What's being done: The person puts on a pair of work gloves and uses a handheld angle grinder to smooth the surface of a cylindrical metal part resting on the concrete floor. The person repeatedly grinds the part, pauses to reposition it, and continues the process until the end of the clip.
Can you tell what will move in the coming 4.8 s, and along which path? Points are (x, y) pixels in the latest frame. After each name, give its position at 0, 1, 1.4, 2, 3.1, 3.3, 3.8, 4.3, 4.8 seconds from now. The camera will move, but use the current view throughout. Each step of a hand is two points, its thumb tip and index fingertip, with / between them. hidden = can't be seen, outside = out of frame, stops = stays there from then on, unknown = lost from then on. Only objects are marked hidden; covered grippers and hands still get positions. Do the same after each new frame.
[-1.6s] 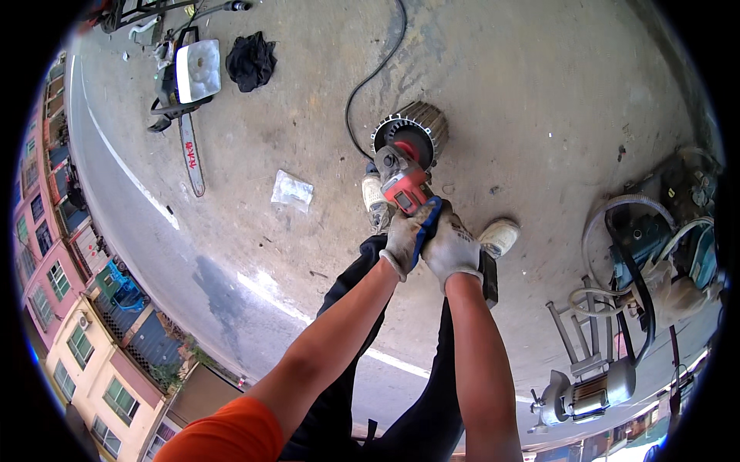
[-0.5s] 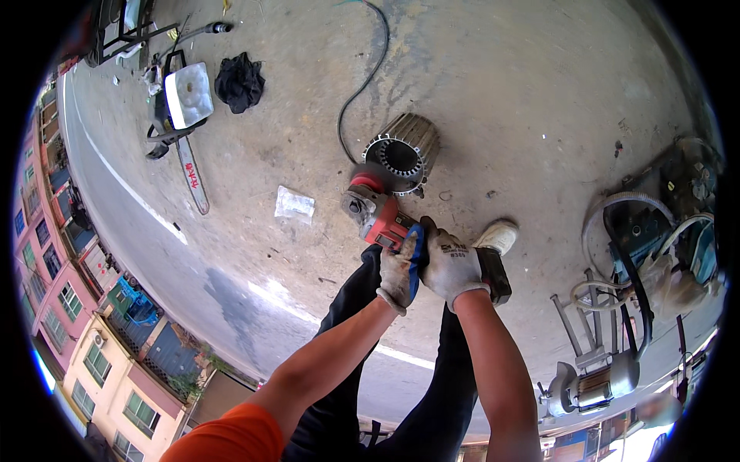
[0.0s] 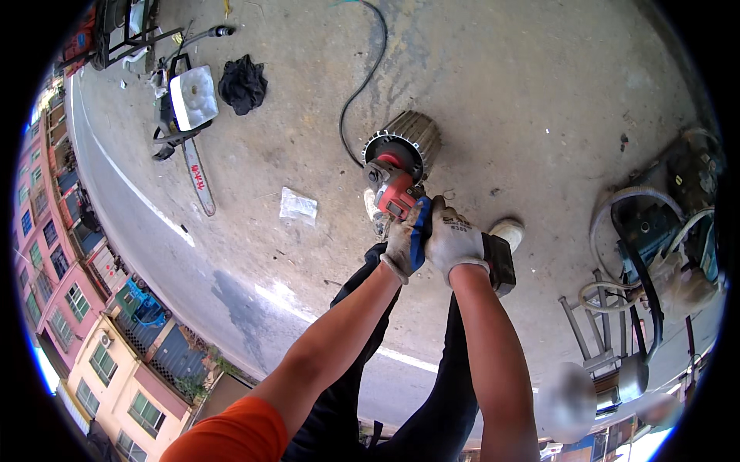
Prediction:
red cordless angle grinder: (400, 201) (388, 192) (373, 280) (591, 347) hidden hidden hidden hidden outside
left hand: (420, 205)/(424, 198) (406, 200)/(410, 193) (396, 287)/(396, 275) (599, 376)/(576, 345) unknown
right hand: (436, 228)/(440, 208) (418, 221)/(425, 203) (407, 316)/(415, 294) (570, 384)/(582, 358) unknown

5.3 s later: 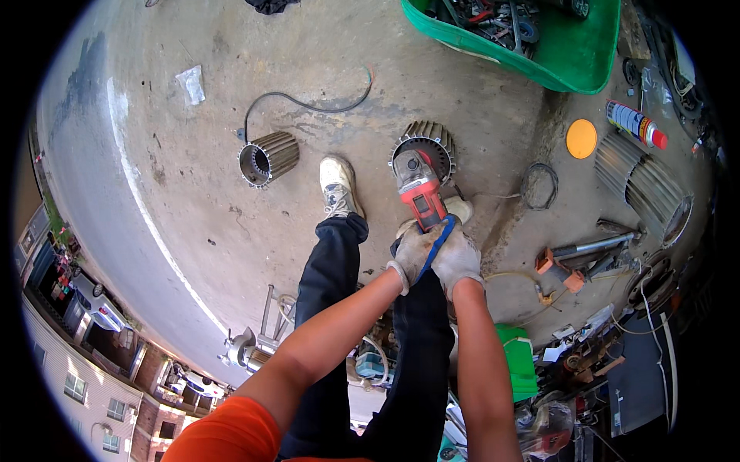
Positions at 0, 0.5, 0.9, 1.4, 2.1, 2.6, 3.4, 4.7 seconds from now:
red cordless angle grinder: (425, 203) (429, 196) (427, 194) (423, 200) (418, 196) (394, 209) (472, 268) (391, 194)
finned cylindrical motor housing with cable: (424, 150) (424, 150) (424, 150) (424, 150) (424, 150) (424, 150) (401, 161) (411, 160)
left hand: (442, 225)/(444, 220) (444, 215)/(442, 212) (432, 205)/(442, 209) (441, 219)/(429, 221) (436, 220)/(412, 215) (404, 243)/(383, 224) (375, 161)/(379, 155) (404, 206)/(400, 207)
right hand: (433, 232)/(446, 227) (432, 221)/(449, 215) (433, 220)/(451, 212) (419, 230)/(434, 224) (401, 223)/(416, 219) (366, 230)/(375, 225) (443, 282)/(456, 269) (404, 229)/(416, 220)

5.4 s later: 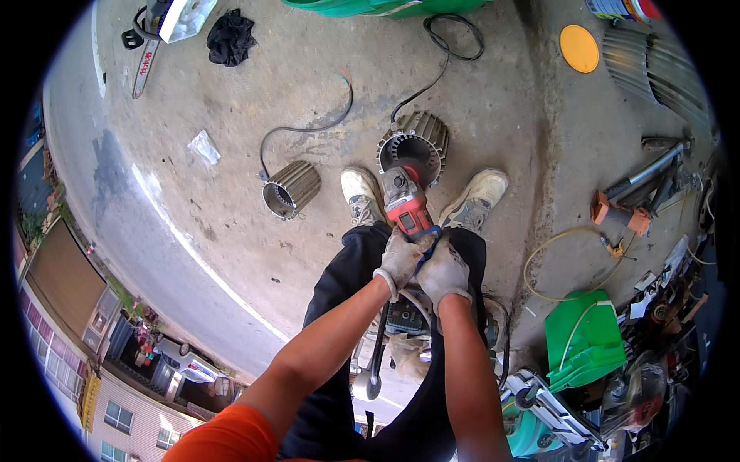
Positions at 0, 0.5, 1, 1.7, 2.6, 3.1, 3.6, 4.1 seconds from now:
red cordless angle grinder: (410, 217) (415, 190) (409, 205) (539, 251) (462, 259) (436, 221) (431, 215) (418, 241)
finned cylindrical motor housing with cable: (414, 148) (414, 148) (414, 148) (414, 150) (435, 176) stops
left hand: (435, 232)/(421, 226) (439, 202)/(428, 196) (430, 223)/(402, 216) (400, 138)/(399, 119) (423, 256)/(429, 258) (461, 240)/(447, 238) (452, 229)/(447, 228) (438, 261)/(426, 252)
right hand: (419, 252)/(437, 238) (421, 223)/(438, 208) (391, 239)/(407, 227) (513, 274)/(519, 262) (436, 288)/(451, 269) (436, 256)/(455, 247) (435, 247)/(451, 239) (418, 276)/(434, 266)

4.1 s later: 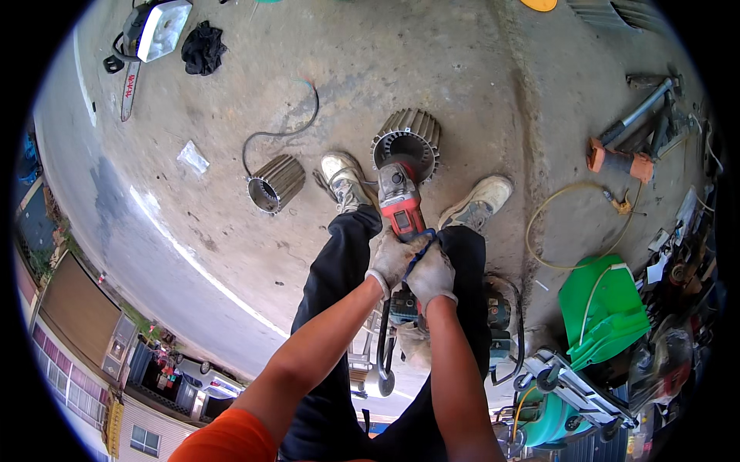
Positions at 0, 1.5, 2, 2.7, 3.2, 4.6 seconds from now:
red cordless angle grinder: (404, 217) (408, 188) (485, 234) (516, 217) (490, 203) (418, 198)
finned cylindrical motor housing with cable: (407, 144) (407, 144) (407, 144) (408, 130) (396, 90) (396, 90)
left hand: (426, 236)/(414, 228) (430, 197)/(428, 194) (386, 235)/(385, 228) (379, 128)/(380, 108) (371, 143)/(378, 143) (417, 224)/(410, 202)
right hand: (407, 254)/(425, 243) (427, 219)/(437, 209) (465, 271)/(487, 245) (488, 247)/(507, 225) (467, 237)/(480, 212) (411, 245)/(428, 215)

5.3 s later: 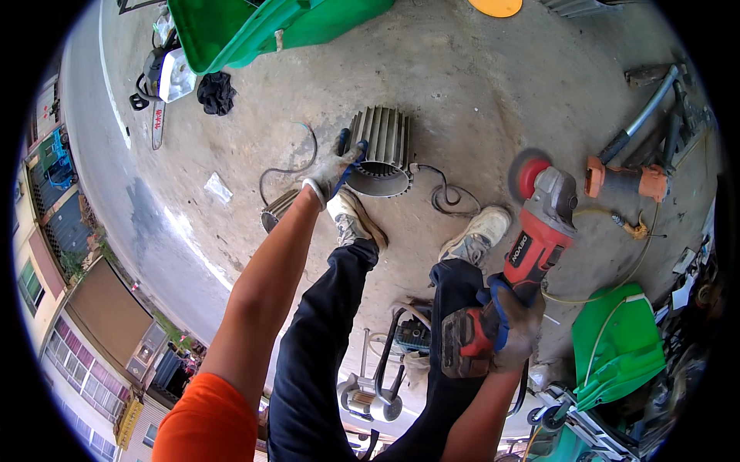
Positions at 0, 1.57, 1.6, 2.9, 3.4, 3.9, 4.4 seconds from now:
red cordless angle grinder: (532, 248) (508, 243) (508, 243) (384, 163) (387, 165) (382, 203) (391, 178)
finned cylindrical motor housing with cable: (378, 151) (389, 171) (388, 162) (385, 117) stops
left hand: (357, 146)/(345, 131) (376, 191)/(375, 176) (372, 177)/(370, 161) (411, 172)/(410, 169) (416, 176)/(410, 178) (406, 219)/(393, 214) (410, 198)/(391, 190)
right hand: (502, 288)/(519, 268) (473, 276)/(500, 252) (473, 274)/(502, 251) (395, 201)/(418, 187) (392, 206)/(419, 190) (385, 246)/(408, 229) (378, 214)/(403, 201)

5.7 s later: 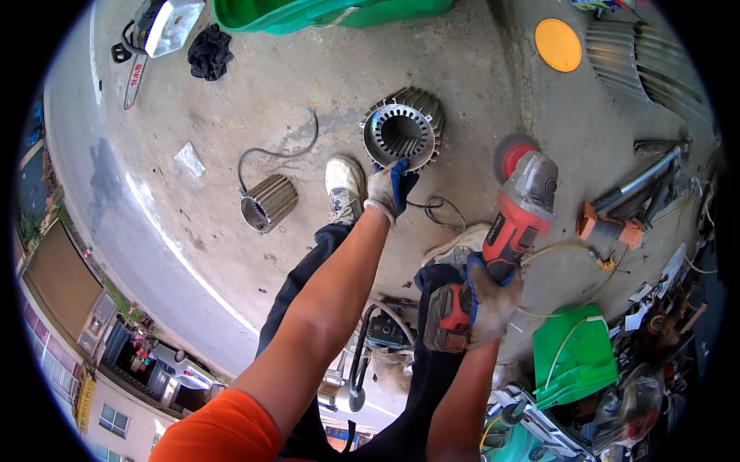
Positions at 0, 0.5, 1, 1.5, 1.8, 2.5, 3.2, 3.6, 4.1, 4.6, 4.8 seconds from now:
red cordless angle grinder: (513, 236) (460, 247) (395, 198) (399, 182) (405, 194) (404, 177) (427, 186) (432, 166) (425, 165) (448, 171) (438, 167)
left hand: (409, 183)/(407, 160) (365, 157)/(352, 141) (423, 216)/(398, 200) (420, 199)/(391, 180) (427, 218)/(395, 193) (429, 198)/(403, 184) (463, 191)/(452, 194) (463, 167)/(460, 176) (456, 159)/(454, 163) (479, 169)/(473, 166) (462, 159)/(462, 158)
right hand: (472, 266)/(494, 246) (431, 280)/(448, 259) (386, 241)/(411, 224) (385, 220)/(411, 207) (385, 234)/(410, 220) (392, 221)/(421, 205) (450, 226)/(469, 206) (458, 201)/(476, 185) (455, 190)/(474, 175) (477, 202)/(488, 177) (471, 194)/(482, 168)

